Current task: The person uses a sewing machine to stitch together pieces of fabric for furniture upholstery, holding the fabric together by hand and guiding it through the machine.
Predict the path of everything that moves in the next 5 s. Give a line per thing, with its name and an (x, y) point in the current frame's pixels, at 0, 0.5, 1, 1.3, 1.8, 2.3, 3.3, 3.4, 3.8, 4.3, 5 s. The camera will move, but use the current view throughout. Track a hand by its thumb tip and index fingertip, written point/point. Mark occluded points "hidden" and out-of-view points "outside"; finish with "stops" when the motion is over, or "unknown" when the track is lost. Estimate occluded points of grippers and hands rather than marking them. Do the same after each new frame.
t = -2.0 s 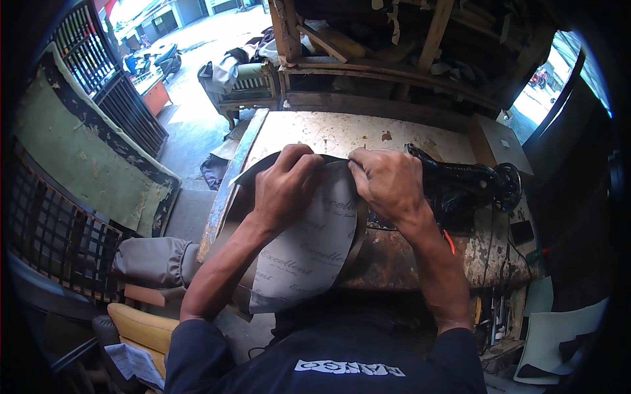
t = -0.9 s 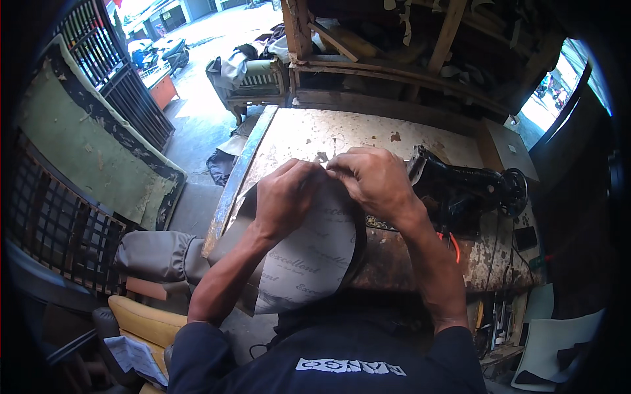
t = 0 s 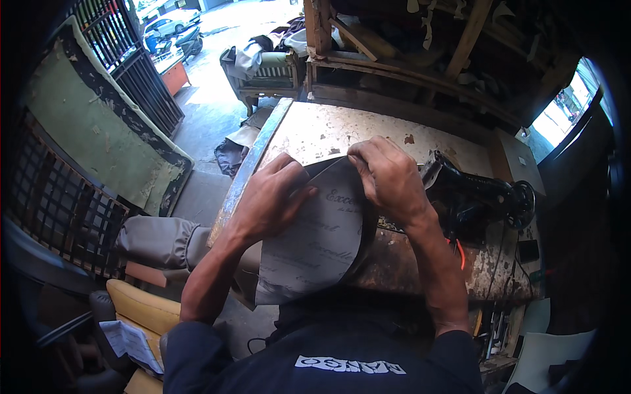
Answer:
grey printed upholstery fabric: (311, 234) (307, 234) (307, 235) (307, 235) (304, 241) (299, 245) (295, 230) (292, 213) (272, 226) (279, 216) (231, 236)
left hand: (312, 195)/(300, 186) (297, 191)/(286, 186) (302, 188)/(295, 177) (300, 188)/(297, 180) (296, 196)/(296, 181) (282, 211)/(281, 201) (270, 192)/(272, 179) (295, 251)/(296, 244) (305, 278)/(282, 273) (301, 259)/(277, 247) (176, 297)/(167, 287)
right hand: (355, 160)/(355, 154) (357, 171)/(337, 163) (352, 175)/(334, 163) (355, 179)/(337, 164) (336, 190)/(324, 182) (335, 184)/(327, 179) (329, 154)/(325, 150) (329, 126)/(327, 122) (320, 230)/(294, 211) (305, 277)/(285, 264) (256, 241)/(251, 236)

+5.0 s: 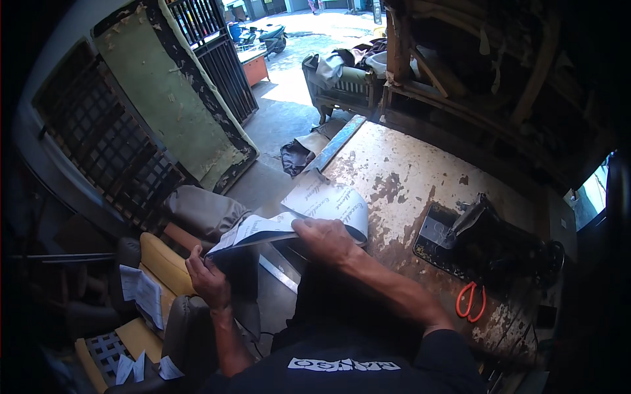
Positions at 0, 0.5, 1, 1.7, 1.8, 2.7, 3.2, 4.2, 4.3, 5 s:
grey printed upholstery fabric: (281, 225) (219, 256) (393, 234) (388, 234) (391, 237) (394, 231) (397, 234) (419, 235) (419, 235) (407, 233)
orange-handled scissors: (472, 291) (472, 291) (472, 291) (472, 291) (472, 291) (472, 291) (472, 287) (457, 296) (477, 294) (488, 299)
left hand: (209, 263)/(205, 252) (134, 167)/(124, 157) (414, 218)/(426, 199) (404, 289)/(419, 266) (407, 290)/(423, 266) (415, 265)/(432, 245) (421, 257)/(424, 254) (424, 198)/(420, 186) (365, 147)/(360, 126) (419, 281)/(432, 253)
right hand: (302, 236)/(300, 230) (288, 280)/(284, 269) (395, 283)/(393, 279) (357, 356)/(357, 351) (367, 351)/(372, 352) (424, 268)/(429, 262) (469, 286)/(483, 274) (448, 301)/(469, 287) (461, 304)/(479, 291) (444, 242)/(451, 242)

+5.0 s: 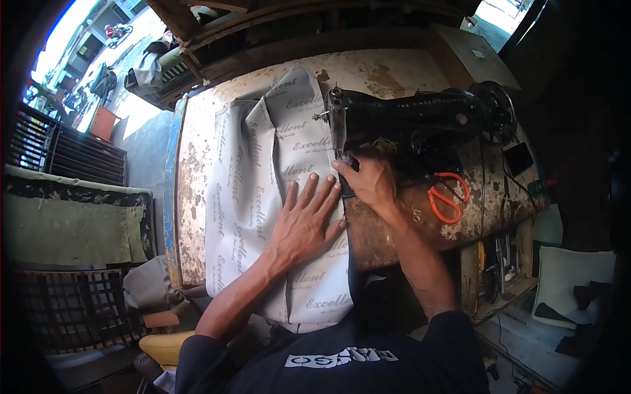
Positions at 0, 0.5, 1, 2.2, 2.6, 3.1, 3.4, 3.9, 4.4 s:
grey printed upholstery fabric: (279, 197) (274, 191) (272, 186) (283, 174) (285, 172) (291, 170) (279, 172) (282, 169) (280, 166)
left hand: (342, 220)/(335, 180) (341, 196)/(329, 162) (331, 188)/(339, 163) (327, 181)/(337, 166) (329, 182)/(338, 166) (334, 195)/(343, 176) (333, 199)/(340, 179) (329, 188)/(340, 169) (330, 180)/(340, 167)
right hand: (339, 161)/(349, 154) (350, 181)/(355, 185) (345, 190)/(350, 193) (506, 88)/(500, 95) (510, 89)/(504, 99) (364, 126)/(358, 123) (346, 131)/(345, 118) (366, 206)/(363, 200) (366, 212)/(366, 205)

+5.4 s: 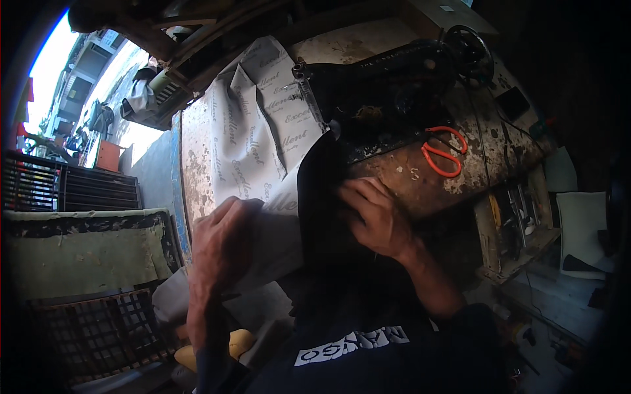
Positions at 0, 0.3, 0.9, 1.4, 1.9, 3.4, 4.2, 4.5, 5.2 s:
grey printed upholstery fabric: (268, 158) (273, 158) (281, 151) (278, 153) (275, 145) (259, 129) (265, 137) (260, 139) (276, 143)
left hand: (250, 223)/(257, 208) (282, 236)/(295, 227) (327, 195)/(334, 165) (331, 201)/(335, 167) (326, 187)/(331, 154) (298, 196)/(293, 169) (355, 224)/(354, 181) (338, 219)/(346, 189) (318, 224)/(339, 198)
right hand: (349, 211)/(343, 195) (345, 192)/(331, 168) (361, 228)/(342, 214) (367, 237)/(349, 220) (362, 219)/(345, 204) (352, 190)/(343, 175) (366, 216)/(360, 205) (362, 218)/(360, 204) (360, 249)/(348, 238)

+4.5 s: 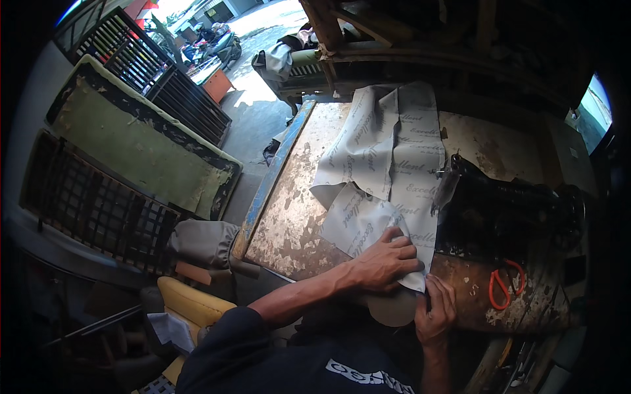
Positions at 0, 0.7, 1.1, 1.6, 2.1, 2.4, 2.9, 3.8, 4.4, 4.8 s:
grey printed upholstery fabric: (385, 182) (396, 196) (396, 198) (395, 197) (396, 192) (397, 183) (401, 170) (402, 165) (403, 163) (400, 168)
left hand: (398, 286)/(422, 268) (382, 281)/(412, 271) (392, 282)/(414, 275) (393, 289)/(411, 278) (394, 286)/(418, 271) (399, 276)/(420, 260) (403, 258)/(424, 243) (400, 249)/(425, 240) (405, 250)/(421, 244) (409, 252)/(418, 249)
right hand: (418, 298)/(424, 287) (397, 320)/(396, 306) (396, 321)/(397, 307) (395, 323)/(396, 306) (396, 319)/(402, 299) (397, 312)/(404, 295) (398, 299)/(405, 283) (398, 282)/(409, 262) (396, 281)/(406, 267) (427, 268)/(431, 253)

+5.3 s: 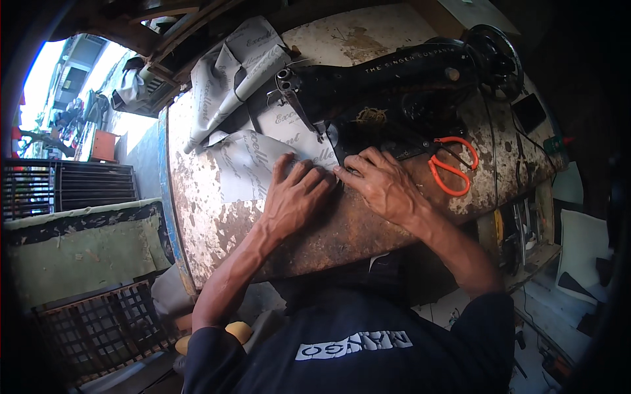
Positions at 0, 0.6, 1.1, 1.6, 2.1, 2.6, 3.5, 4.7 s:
grey printed upholstery fabric: (254, 118) (253, 114) (245, 111) (249, 112) (247, 112) stops
left hand: (320, 192)/(330, 177) (315, 180)/(324, 164) (299, 173)/(307, 156) (306, 177)/(321, 164) (305, 178)/(322, 166) (305, 173)/(324, 157) (297, 172)/(320, 159) (305, 175)/(326, 155)
right hand: (357, 184)/(341, 170) (354, 177)/(336, 156) (352, 162)/(329, 147) (353, 163)/(328, 150) (356, 165)/(333, 153) (357, 160)/(329, 145) stops

